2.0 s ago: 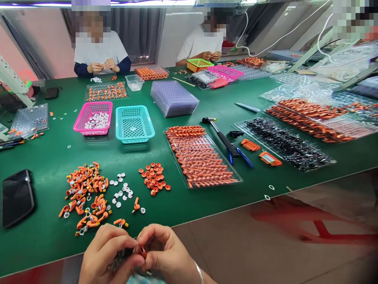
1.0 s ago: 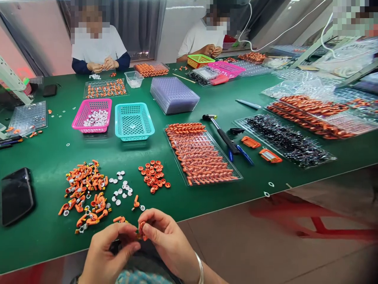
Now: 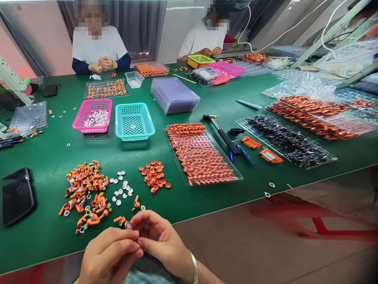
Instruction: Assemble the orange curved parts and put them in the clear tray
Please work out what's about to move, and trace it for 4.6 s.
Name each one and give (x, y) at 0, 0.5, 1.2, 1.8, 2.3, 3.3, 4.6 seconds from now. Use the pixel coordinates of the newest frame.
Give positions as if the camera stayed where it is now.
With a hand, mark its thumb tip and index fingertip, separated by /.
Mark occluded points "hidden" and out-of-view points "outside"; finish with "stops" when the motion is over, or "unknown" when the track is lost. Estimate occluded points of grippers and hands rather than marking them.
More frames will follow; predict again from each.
orange curved earphone part: (133, 232) (138, 240) (130, 231) (137, 238) (136, 242) (140, 242) (143, 241)
left hand: (136, 248)/(141, 249) (129, 251)/(135, 248) (127, 241)/(130, 237) (129, 242)/(135, 242) (135, 242)/(132, 242) (131, 242)/(137, 236) (133, 243)/(141, 243)
right hand: (135, 245)/(134, 221) (136, 242)/(142, 241) (131, 236)/(132, 232) (134, 239)/(141, 237) (132, 240)/(137, 241) (135, 246)/(132, 239) (140, 242)/(137, 244)

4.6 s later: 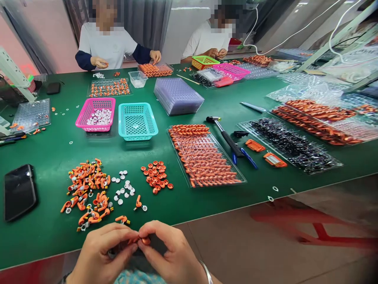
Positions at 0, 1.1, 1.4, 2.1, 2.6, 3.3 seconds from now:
orange curved earphone part: (145, 241) (135, 235) (137, 238) (138, 235) (137, 239) (136, 242)
left hand: (135, 242)/(143, 242) (128, 238)/(138, 239) (129, 238)/(139, 236) (132, 237)/(139, 234) (138, 239)/(134, 249) (138, 244)/(133, 269)
right hand: (142, 241)/(139, 243) (143, 242)/(133, 239) (138, 246)/(137, 240) (140, 239)/(138, 235) (143, 242)/(141, 239) (143, 247)/(136, 247)

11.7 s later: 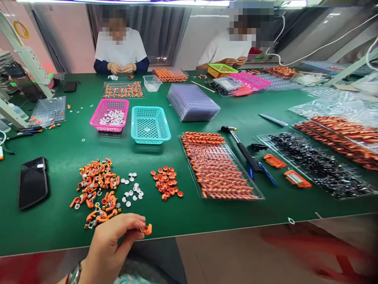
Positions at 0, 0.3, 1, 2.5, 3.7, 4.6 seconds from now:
orange curved earphone part: (147, 230) (147, 233) (150, 240) (162, 265) (150, 228) (149, 230)
left hand: (137, 228)/(146, 227) (138, 237)/(141, 233) (134, 246)/(138, 239) (133, 258)/(139, 274) (137, 236)/(137, 233) (138, 239)/(136, 243)

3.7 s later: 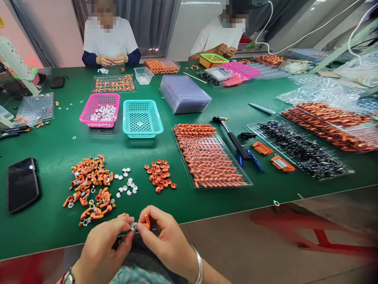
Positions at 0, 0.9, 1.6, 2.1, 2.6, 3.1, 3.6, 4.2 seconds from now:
orange curved earphone part: (146, 222) (145, 223) (147, 230) (140, 230) (139, 233) (137, 233) (144, 232) (178, 210)
left hand: (131, 231)/(130, 228) (131, 235)/(129, 238) (134, 240)/(134, 241) (125, 232)/(120, 224) (125, 229)/(129, 218) (134, 224)/(134, 225) (140, 226)/(141, 228) (156, 198)/(160, 197)
right hand: (138, 226)/(142, 231) (133, 230)/(139, 231) (132, 233)/(141, 239) (145, 227)/(132, 232) (142, 242)/(137, 230) (137, 243)/(137, 230) (140, 247)/(141, 230) (170, 208)/(170, 215)

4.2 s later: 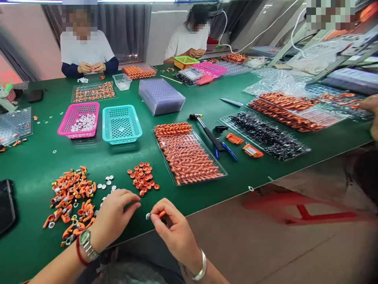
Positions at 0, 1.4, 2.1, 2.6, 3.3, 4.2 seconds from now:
orange curved earphone part: (159, 215) (137, 233) (136, 230) (139, 241) (126, 239) (128, 250)
left hand: (139, 205)/(143, 204) (125, 239)/(128, 233) (126, 245)/(129, 239) (122, 249)/(130, 245) (120, 247)/(123, 240) (126, 257)/(127, 244)
right hand: (152, 214)/(152, 221) (130, 233)/(131, 243) (126, 239)/(130, 238) (123, 246)/(134, 247) (123, 240)/(128, 236) (127, 250)/(131, 242)

